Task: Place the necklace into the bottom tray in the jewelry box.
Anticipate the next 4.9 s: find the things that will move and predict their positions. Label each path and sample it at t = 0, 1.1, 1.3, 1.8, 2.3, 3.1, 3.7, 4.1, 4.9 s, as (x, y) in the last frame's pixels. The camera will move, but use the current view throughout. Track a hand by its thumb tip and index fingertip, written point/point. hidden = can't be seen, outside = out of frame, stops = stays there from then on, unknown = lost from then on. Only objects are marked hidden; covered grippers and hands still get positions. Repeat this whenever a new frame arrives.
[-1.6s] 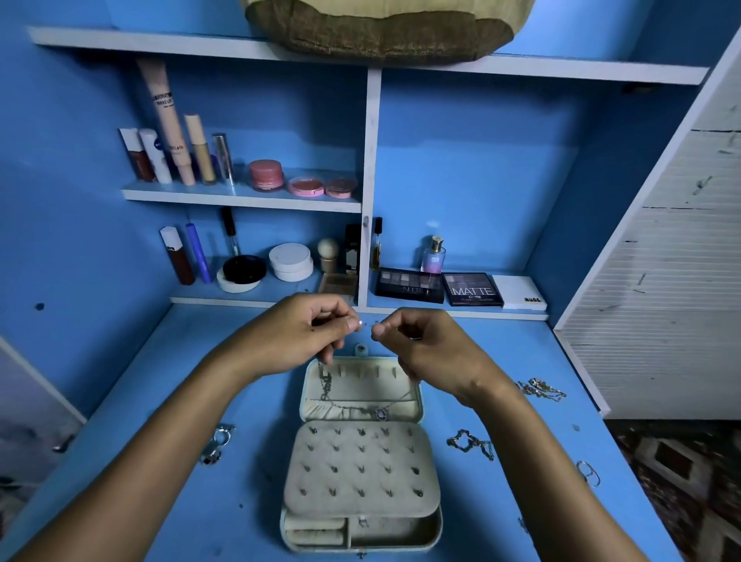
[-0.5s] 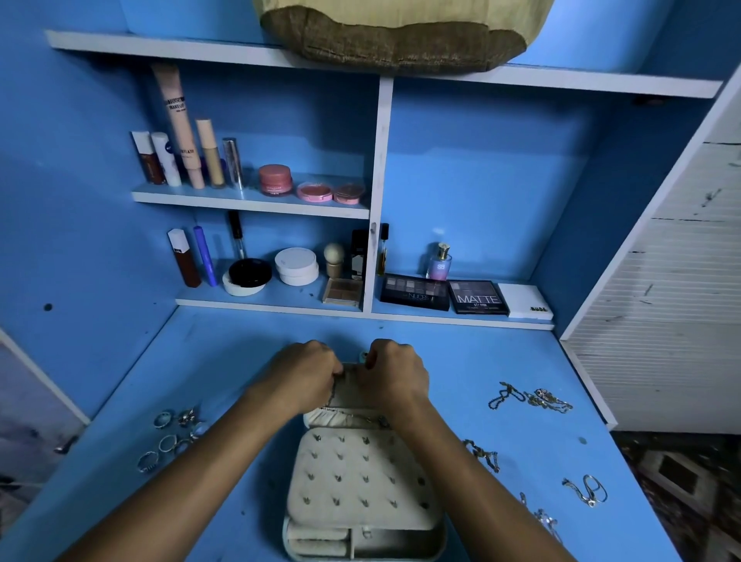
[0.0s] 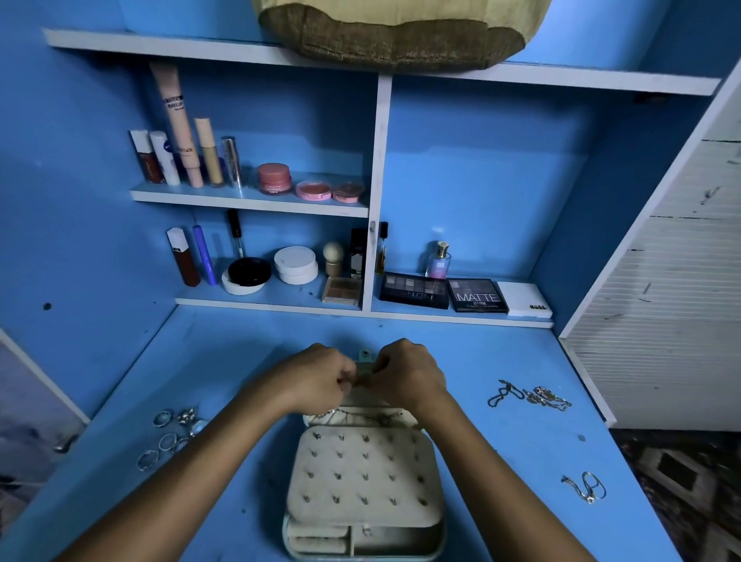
thin silver pendant necklace: (373, 415) (379, 411) (381, 405) (356, 396) (359, 393) (369, 411) (374, 413) (372, 413) (346, 388)
left hand: (345, 380)/(351, 391) (385, 420)/(400, 415) (385, 400)/(386, 402) (363, 380)/(364, 377) (345, 397)/(348, 402) (347, 390)/(363, 399) (363, 409)/(357, 414) (365, 399)/(366, 405) (521, 390)/(523, 388)
right hand: (360, 375)/(373, 375) (399, 361)/(387, 364) (402, 365)/(387, 368) (380, 402)/(379, 398) (382, 408)/(376, 406) (382, 406)/(381, 406) (384, 405)/(381, 404) (402, 398)/(390, 398) (551, 397)/(545, 390)

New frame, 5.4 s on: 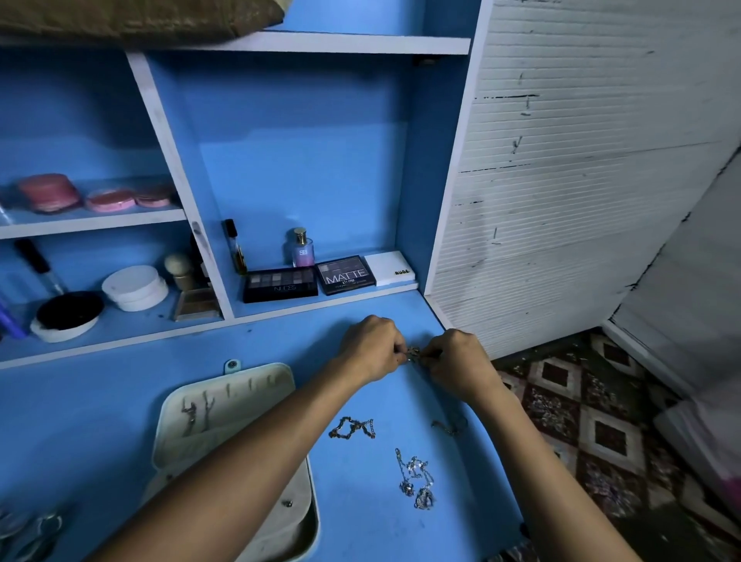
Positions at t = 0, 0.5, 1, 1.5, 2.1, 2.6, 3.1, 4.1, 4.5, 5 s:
thin gold pendant necklace: (415, 353) (409, 351) (406, 344) (351, 342) (224, 360) (245, 401) (221, 385) (247, 396) (257, 400) (264, 398)
left hand: (407, 353)/(405, 352) (403, 339)/(404, 345) (379, 309)/(381, 311) (322, 267)/(329, 266) (237, 253)/(244, 250) (226, 341)/(233, 339) (215, 385)/(227, 381) (215, 393)/(236, 389) (217, 391)/(218, 389) (261, 398)/(264, 388)
right hand: (427, 361)/(421, 358) (412, 357)/(408, 351) (398, 308)/(395, 314) (354, 266)/(352, 275) (283, 247)/(277, 255) (241, 340)/(237, 350) (235, 367)/(241, 373) (243, 384)/(257, 379) (223, 345)/(227, 364) (269, 350)/(257, 362)

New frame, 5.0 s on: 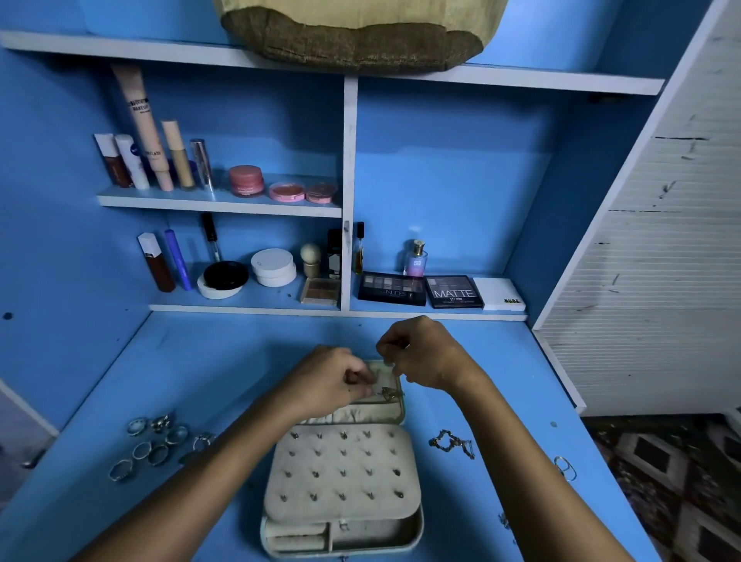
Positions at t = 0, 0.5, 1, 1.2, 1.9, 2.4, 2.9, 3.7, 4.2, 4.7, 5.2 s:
thin gold pendant necklace: (387, 390) (385, 390) (379, 395) (364, 398) (358, 408) (356, 411) (359, 409) (345, 387) stops
bright silver chain necklace: (504, 520) (504, 520) (504, 520) (504, 520) (504, 520) (504, 520) (504, 520) (504, 520) (510, 517) (513, 519) (514, 490)
left hand: (374, 390)/(376, 381) (386, 389)/(389, 385) (378, 390)/(380, 388) (358, 396)/(360, 395) (334, 395)/(335, 414) (350, 408)/(349, 416) (351, 408)/(355, 401) (469, 448)/(476, 447) (498, 471)/(504, 473) (494, 456)/(488, 466) (499, 445)/(501, 447)
right hand: (390, 348)/(379, 355) (406, 343)/(395, 351) (407, 357)/(397, 361) (388, 372)/(381, 374) (373, 402)/(371, 402) (371, 402)/(370, 401) (373, 402)/(366, 397) (492, 428)/(493, 431) (521, 499)/(517, 495) (517, 500)/(510, 492) (515, 452)/(516, 459)

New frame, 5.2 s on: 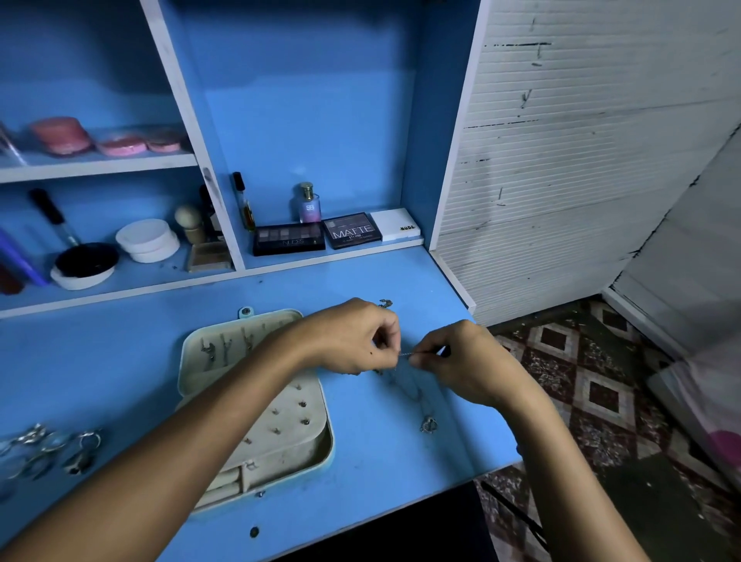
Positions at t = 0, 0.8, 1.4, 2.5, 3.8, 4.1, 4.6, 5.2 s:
bright silver chain necklace: (415, 388) (355, 312) (298, 297) (261, 343) (272, 350) (272, 347) (265, 342) (282, 352)
left hand: (393, 353)/(395, 354) (321, 311)/(330, 305) (233, 263)/(246, 261) (234, 291)/(242, 290) (244, 329)/(263, 335) (265, 321)/(273, 325) (243, 349)/(249, 339) (293, 347)/(293, 343)
right hand: (411, 356)/(412, 362) (374, 267)/(376, 281) (311, 240)/(305, 248) (261, 294)/(273, 308) (283, 319)/(296, 315) (275, 289)/(293, 301) (262, 283)/(261, 298) (298, 307)/(284, 314)

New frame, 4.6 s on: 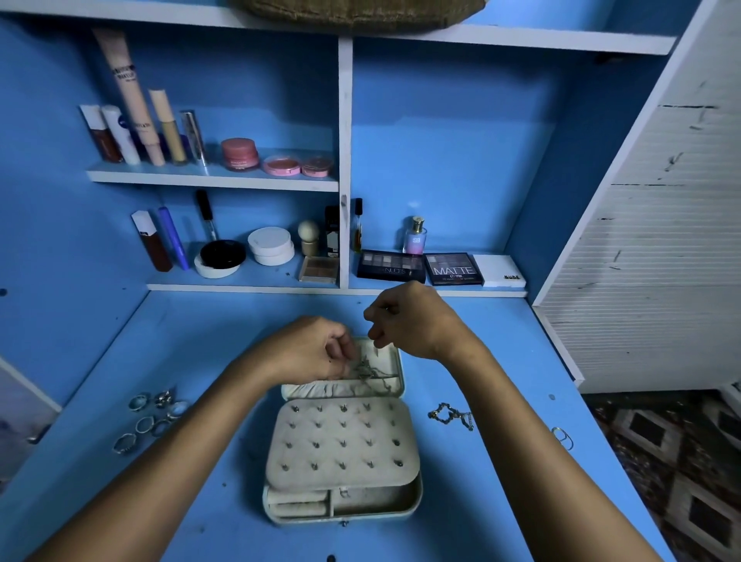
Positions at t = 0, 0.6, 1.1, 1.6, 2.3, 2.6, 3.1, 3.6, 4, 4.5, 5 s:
bright silver chain necklace: (368, 369) (379, 381) (364, 371) (367, 369) (369, 373) (373, 380) (374, 380) (371, 372) (368, 366) (364, 358) hidden
left hand: (345, 369)/(353, 362) (387, 378)/(387, 374) (357, 359)/(363, 355) (355, 366)/(367, 363) (355, 360)/(370, 365) (365, 376)/(372, 385) (368, 379)/(371, 379) (369, 373)/(373, 377) (421, 377)/(423, 378) (447, 402)/(450, 405) (459, 378)/(455, 384)
right hand: (376, 311)/(371, 325) (400, 340)/(389, 345) (406, 368)/(385, 373) (375, 356)/(373, 355) (387, 380)/(376, 383) (388, 377)/(384, 379) (387, 378)/(383, 378) (399, 371)/(390, 374) (446, 371)/(442, 372) (472, 416)/(467, 413) (450, 407)/(452, 406)

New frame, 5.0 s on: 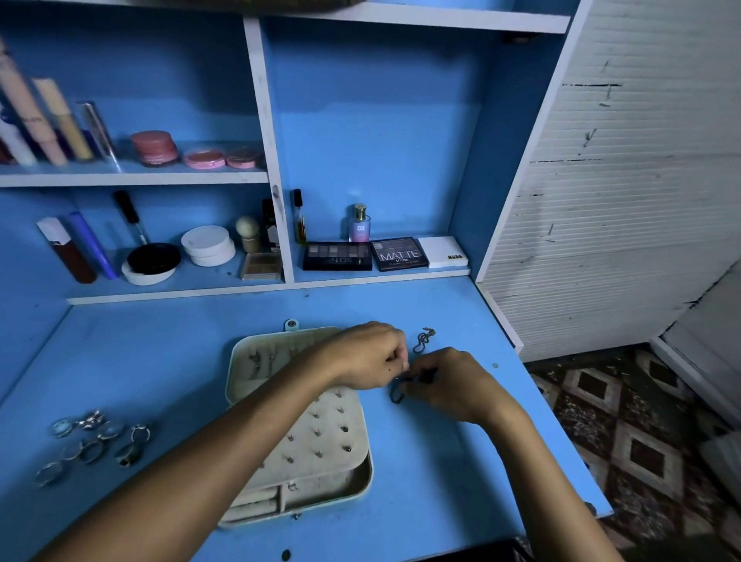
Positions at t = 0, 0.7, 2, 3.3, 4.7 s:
dark twisted chain necklace: (399, 388) (377, 360) (326, 342) (328, 353) (330, 363)
left hand: (405, 358)/(401, 364) (353, 345)/(353, 343) (313, 328)/(311, 327) (311, 348)/(318, 356) (315, 359)/(324, 363)
right hand: (399, 388)/(401, 386) (400, 329)/(397, 333) (341, 315)/(341, 321) (348, 335)/(345, 338) (353, 365)/(341, 368)

